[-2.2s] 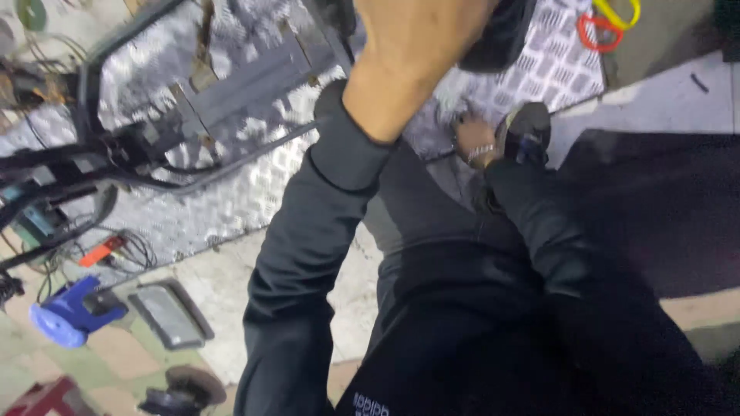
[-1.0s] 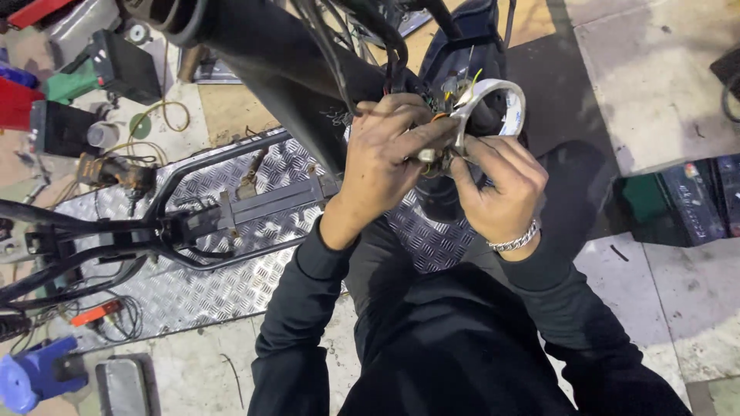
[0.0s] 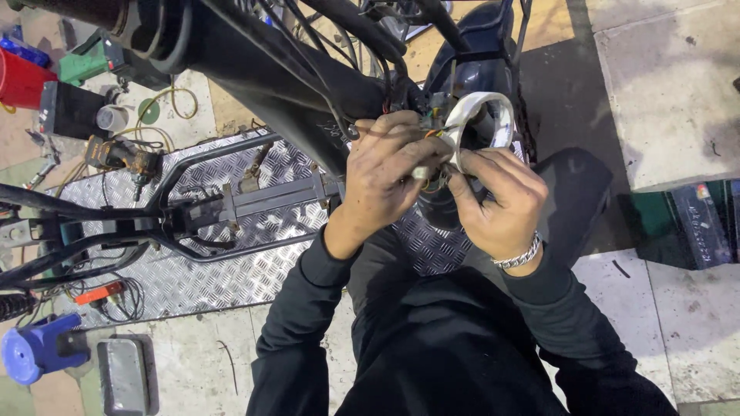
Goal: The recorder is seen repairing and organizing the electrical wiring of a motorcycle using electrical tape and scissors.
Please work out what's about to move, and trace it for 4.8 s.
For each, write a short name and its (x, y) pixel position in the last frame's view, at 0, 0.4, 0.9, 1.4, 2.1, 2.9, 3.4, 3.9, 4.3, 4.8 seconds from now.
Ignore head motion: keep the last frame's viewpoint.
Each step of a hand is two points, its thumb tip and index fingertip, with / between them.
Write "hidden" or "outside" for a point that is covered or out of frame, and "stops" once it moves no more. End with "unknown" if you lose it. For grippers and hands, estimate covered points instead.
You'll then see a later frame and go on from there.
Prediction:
white tape roll: (481, 124) (495, 112) (487, 114) (519, 107) (495, 81) (577, 152) hidden hidden hidden hidden
bundle of coloured wires with connectors: (431, 143) (429, 137) (427, 135) (421, 127) (438, 114) (415, 130) (410, 133) (401, 112) (415, 110) (415, 122)
strip of white tape: hidden hidden hidden (463, 144) (453, 137) (441, 128) (443, 131) (432, 140) (431, 141) (428, 151)
left hand: (433, 164)/(439, 141) (426, 168)/(437, 133) (434, 164)/(428, 141) (431, 158)/(422, 133) (449, 148)/(440, 119) (411, 148)/(431, 109) (408, 148)/(435, 109) (405, 124)/(372, 120) (397, 126)/(394, 107) (400, 130)/(380, 107)
right hand: (447, 169)/(461, 155) (457, 159)/(461, 139) (459, 148)/(473, 138) (487, 149)/(503, 140) (462, 138)/(463, 108) (585, 144)/(587, 138) (466, 128)/(464, 95) (435, 132)/(457, 74) (424, 136)/(437, 81) (413, 146)/(425, 97)

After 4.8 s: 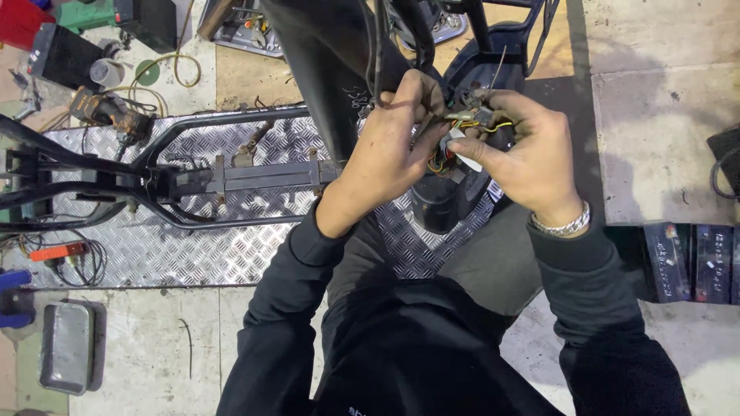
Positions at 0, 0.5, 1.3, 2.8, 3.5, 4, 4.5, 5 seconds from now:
bundle of coloured wires with connectors: (460, 122) (470, 116) (468, 124) (465, 133) (467, 141) (470, 134) (471, 122) (470, 114)
strip of white tape: (465, 154) (469, 152) (474, 149) (452, 115) (454, 119) (457, 123) (460, 128) (468, 140)
left hand: (443, 127)/(432, 100) (443, 131)/(446, 106) (452, 128)/(453, 113) (448, 146)/(444, 127) (446, 167)/(455, 135) (454, 150)/(448, 119) (450, 145)/(446, 126) (462, 167)/(460, 137)
right hand: (451, 146)/(473, 102) (476, 114)/(483, 96) (460, 127)/(473, 117) (460, 147)/(466, 137) (462, 144)/(477, 137) (476, 140)/(479, 129) (482, 118)/(482, 110) (471, 124)/(472, 115)

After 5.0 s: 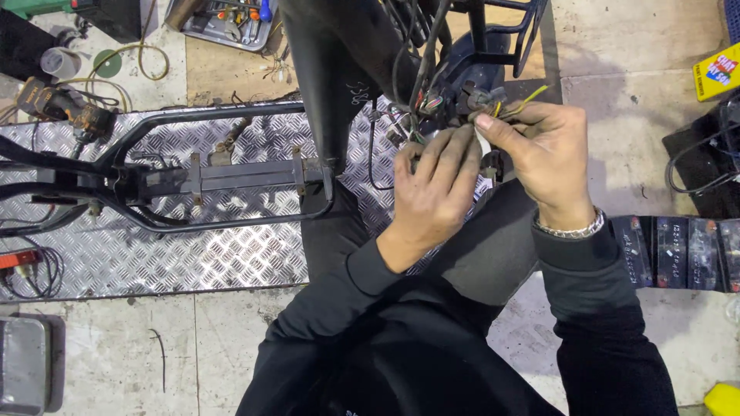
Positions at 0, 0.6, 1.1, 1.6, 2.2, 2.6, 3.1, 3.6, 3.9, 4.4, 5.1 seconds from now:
bundle of coloured wires with connectors: (483, 113) (483, 111) (481, 119) (474, 127) (466, 141) (470, 158) (467, 168) (482, 155) (481, 149) (471, 155) (466, 147)
strip of white tape: (481, 141) (478, 123) hidden hidden hidden hidden hidden hidden hidden hidden hidden
left hand: (472, 167)/(475, 137) (465, 123)/(465, 98) (471, 119)/(475, 93) (472, 131)/(461, 107) (449, 136)/(436, 117) (459, 167)/(454, 149) (456, 170)/(456, 140) (461, 159)/(465, 134) (451, 159)/(458, 132) (443, 177)/(448, 161) (402, 218)/(405, 207)
right hand: (482, 123)/(483, 114) (480, 128)/(488, 98) (479, 126)/(494, 112) (489, 122)/(487, 105) (486, 148)/(475, 134) (472, 167)/(466, 151) (473, 174)/(488, 147) (481, 153)/(485, 138) (473, 152)/(479, 138) (479, 157)/(471, 139) (483, 131)/(482, 124)

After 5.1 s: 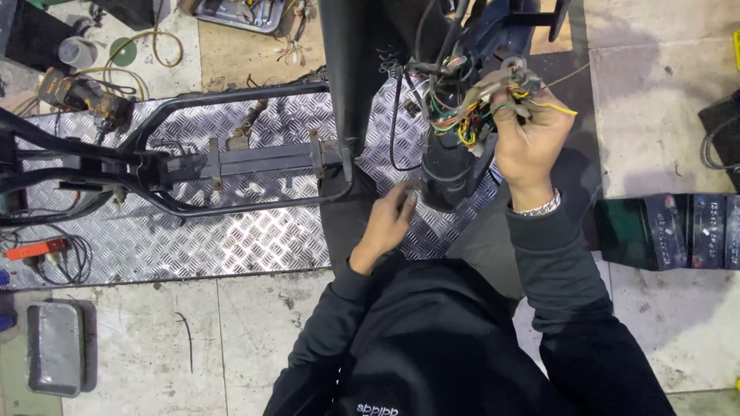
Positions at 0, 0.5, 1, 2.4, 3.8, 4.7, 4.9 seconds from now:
bundle of coloured wires with connectors: (476, 109) (462, 123) (462, 134) (476, 123) (468, 137) (454, 127) (458, 128)
left hand: (412, 198)/(415, 187) (423, 130)/(410, 115) (441, 161)/(422, 154) (464, 97)/(456, 83) (455, 104)/(457, 103) (443, 103)/(441, 91) (444, 107)/(442, 101)
right hand: (493, 90)/(493, 83) (472, 127)/(481, 117) (473, 148)/(460, 123) (469, 137)/(478, 125) (469, 144)/(478, 138) (457, 45)/(450, 58) (454, 55)/(447, 58)

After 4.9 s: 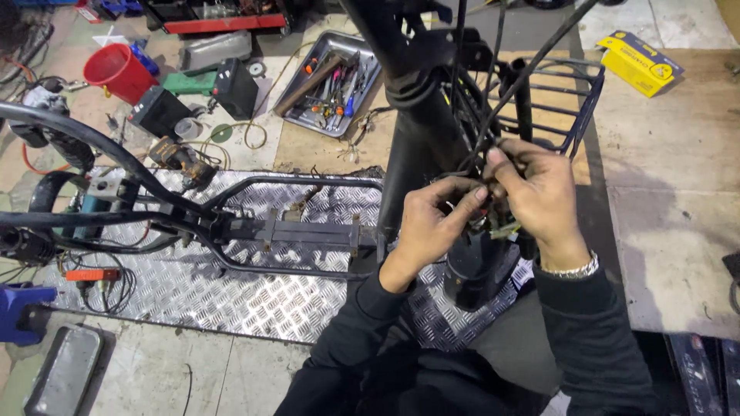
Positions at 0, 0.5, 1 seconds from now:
left hand: (481, 192)/(480, 187) (481, 201)/(488, 193) (486, 201)/(494, 195)
right hand: (493, 154)/(487, 155) (501, 227)/(501, 200) (486, 227)/(491, 222)

